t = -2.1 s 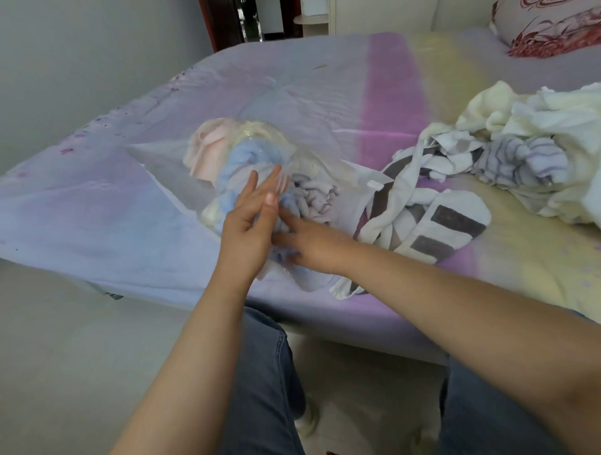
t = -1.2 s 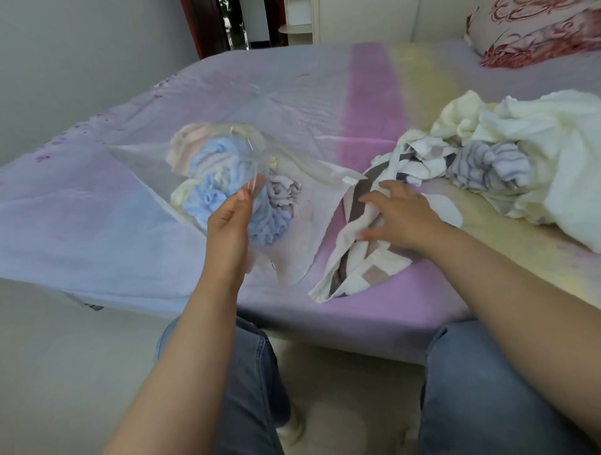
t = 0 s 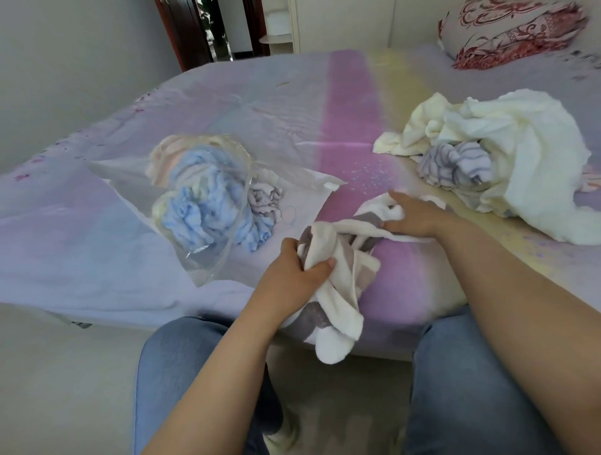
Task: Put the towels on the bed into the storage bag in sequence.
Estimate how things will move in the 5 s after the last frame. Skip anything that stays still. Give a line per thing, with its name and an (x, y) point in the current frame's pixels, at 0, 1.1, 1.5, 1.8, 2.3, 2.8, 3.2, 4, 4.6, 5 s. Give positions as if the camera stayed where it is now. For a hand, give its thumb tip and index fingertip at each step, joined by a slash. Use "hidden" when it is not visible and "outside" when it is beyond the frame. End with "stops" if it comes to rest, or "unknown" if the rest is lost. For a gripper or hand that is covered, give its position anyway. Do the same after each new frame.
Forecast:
clear plastic storage bag: (224, 205) (205, 215) (202, 220) (186, 222) (162, 211) (181, 217) (210, 213) (210, 213) (210, 213) (201, 212)
brown and white checked towel: (343, 263) (292, 283) (244, 232) (217, 230) (197, 188) (213, 178) stops
cream towel: hidden hidden hidden hidden hidden hidden hidden (410, 255) (285, 256) (199, 233)
left hand: (332, 257)/(311, 251) (252, 275)/(266, 309) (220, 280)/(246, 286) (193, 282)/(225, 305) (157, 285)/(174, 305) (202, 265)/(229, 279) (318, 251)/(332, 262) (415, 275)/(403, 234) (254, 267)/(288, 285) (228, 275)/(249, 285)
right hand: (383, 225)/(389, 200) (307, 274)/(295, 215) (240, 267)/(236, 231) (231, 273)/(204, 230) (193, 219)/(195, 202) (245, 259)/(218, 246) (421, 198)/(408, 191) (403, 205)/(383, 236) (297, 266)/(303, 231) (241, 248)/(234, 234)

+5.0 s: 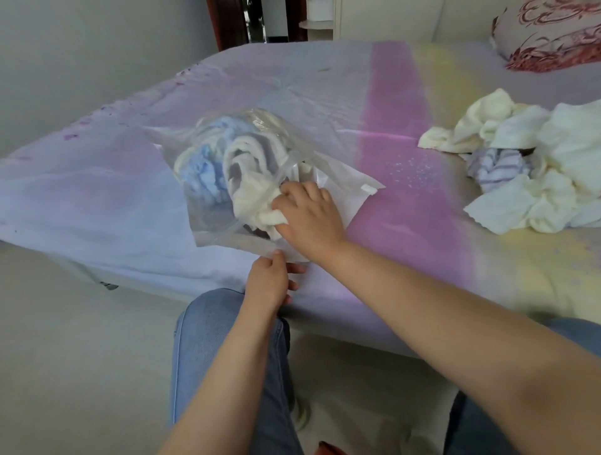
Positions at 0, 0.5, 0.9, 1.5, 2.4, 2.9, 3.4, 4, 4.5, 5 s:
cream towel: (261, 202) (258, 181) (285, 202) stops
cream towel: (526, 202) (526, 202) (526, 202) (548, 202) (381, 272) (291, 219) (264, 213) (235, 207) (255, 214) (255, 214)
left hand: (274, 249)/(295, 262) (270, 256)/(294, 276) (298, 241)/(317, 252) (395, 257)/(398, 249) (358, 244)/(346, 216) (272, 246)/(287, 280) (263, 253)/(262, 274) (219, 258)/(231, 284) (231, 251)/(248, 268) (321, 256)/(316, 276)
right hand: (288, 225)/(284, 210) (267, 206)/(266, 206) (327, 218)/(304, 222) (485, 203)/(484, 202) (395, 242)/(386, 222) (299, 230)/(303, 189) (275, 232)/(267, 203) (226, 227)/(225, 228) (267, 225)/(255, 224) (429, 212)/(423, 190)

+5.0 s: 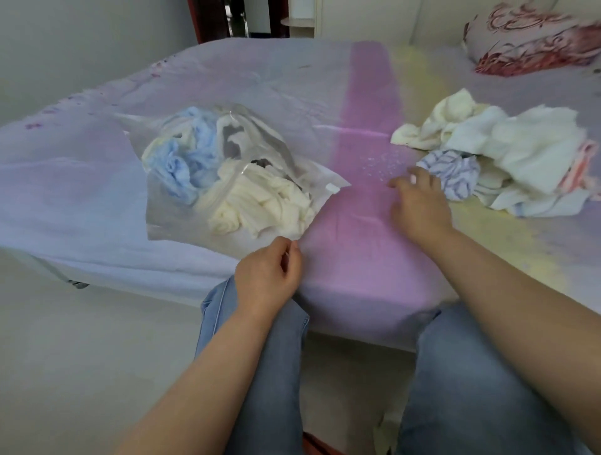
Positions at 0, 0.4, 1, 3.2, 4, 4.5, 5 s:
clear plastic storage bag: (230, 180) (236, 178) (235, 179) (221, 174) (246, 171) stops
purple striped towel: (451, 173) (444, 176) (382, 208) (216, 187) (286, 192) stops
off-white towel: (528, 143) (528, 143) (528, 143) (528, 143) (528, 143) (509, 162) (479, 208)
left hand: (292, 243)/(287, 262) (305, 237)/(304, 241) (305, 237)/(308, 243) (220, 240)/(220, 271) (276, 233)/(280, 251) (277, 232)/(282, 248) (275, 233)/(280, 254)
right hand: (398, 203)/(393, 182) (414, 200)/(413, 198) (388, 192)/(404, 187) (224, 213)/(229, 212) (422, 197)/(427, 187) (420, 184)/(430, 175) (351, 183)/(366, 208)

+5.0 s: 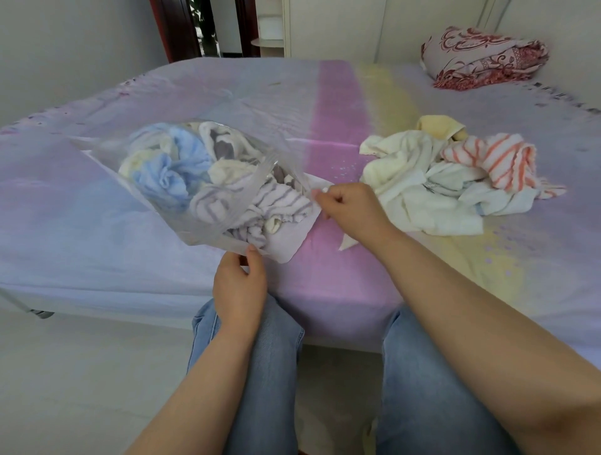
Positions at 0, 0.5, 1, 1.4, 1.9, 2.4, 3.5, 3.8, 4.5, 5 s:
clear plastic storage bag: (216, 188) (213, 189) (202, 190) (194, 196) (188, 200) (182, 190) (205, 186) (204, 186) (196, 190) (188, 184)
off-white towel: (437, 208) (387, 183) (242, 255) (194, 208) (189, 209) (196, 189) (208, 205) stops
pale yellow-white towel: (399, 159) (399, 159) (399, 159) (399, 159) (399, 159) (399, 159) (356, 216) (347, 208) (340, 240) (264, 235)
left hand: (246, 244)/(253, 265) (243, 246)/(252, 260) (218, 252)/(234, 267) (216, 250)/(228, 276) (192, 255)/(214, 262) (184, 260)/(193, 283) (241, 245)/(243, 263) (241, 246)/(242, 264) (276, 254)/(239, 255) (248, 270)/(247, 269)
right hand: (318, 191)/(335, 215) (416, 184)/(419, 167) (248, 266)/(240, 229) (233, 218)/(234, 202) (215, 243)/(209, 230) (206, 227)/(198, 214) (330, 258)/(326, 258) (349, 183)/(372, 166) (341, 214)/(346, 213) (254, 218)/(267, 210)

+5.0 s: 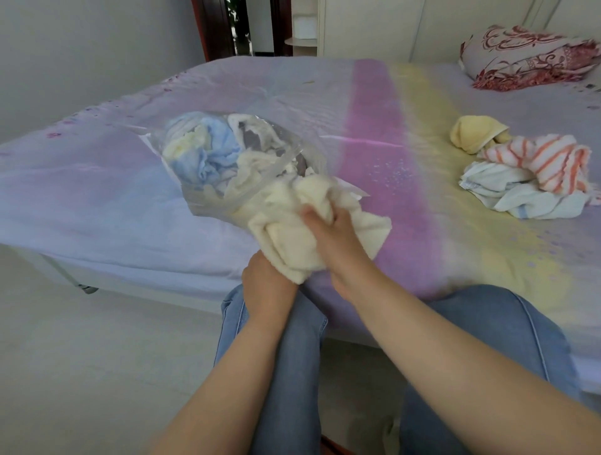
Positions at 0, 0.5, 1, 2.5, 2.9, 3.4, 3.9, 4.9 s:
clear plastic storage bag: (239, 171) (236, 180) (234, 178) (245, 181) (253, 175) (331, 152) (341, 153) (346, 139)
pale yellow-white towel: (305, 223) (256, 192) (242, 186) (383, 148) stops
orange striped towel: (549, 161) (549, 161) (549, 161) (549, 161) (549, 161) (549, 161) (572, 149) (398, 162)
left hand: (286, 256)/(285, 255) (268, 245)/(270, 263) (259, 241)/(261, 260) (166, 198)/(140, 181) (265, 184)/(233, 160) (327, 149)/(307, 149) (352, 174)/(325, 146) (334, 145)/(338, 148)
right hand: (300, 206)/(310, 199) (253, 185)/(264, 168) (256, 226)/(256, 193) (345, 170)/(338, 183) (335, 202)/(328, 175) (412, 175)/(414, 164) (502, 174)/(555, 158) (340, 180)/(357, 164)

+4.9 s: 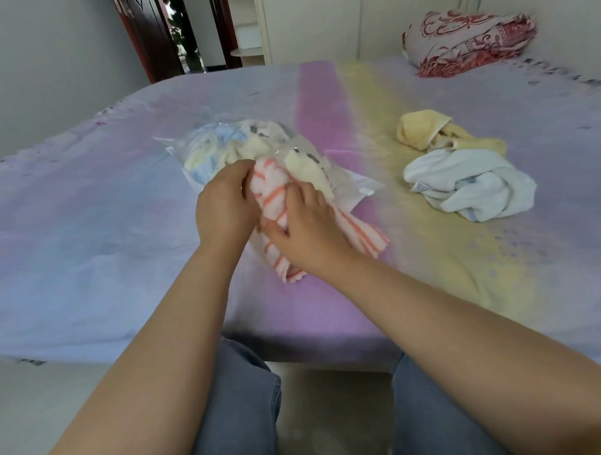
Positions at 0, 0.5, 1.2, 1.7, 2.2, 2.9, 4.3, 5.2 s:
clear plastic storage bag: (263, 169) (261, 180) (261, 183) (253, 178) (245, 181) (246, 175) (215, 169) (233, 173)
orange striped towel: (286, 216) (274, 220) (263, 166) (276, 175) (283, 178) stops
white towel with blue stripes: (471, 183) (471, 183) (471, 183) (471, 183) (471, 183) (409, 208) (316, 204) (291, 204)
left hand: (249, 178)/(257, 180) (249, 172)/(258, 169) (234, 171)/(246, 172) (236, 166)/(247, 171) (270, 171)/(272, 170) (273, 168)/(278, 170) (249, 172)/(262, 173) (259, 188)/(273, 168)
right hand: (263, 218)/(283, 194) (276, 197)/(285, 185) (246, 204)/(251, 176) (261, 211)/(260, 182) (430, 170)/(443, 143) (342, 210)/(352, 208) (320, 179)/(326, 159) (295, 194)/(308, 175)

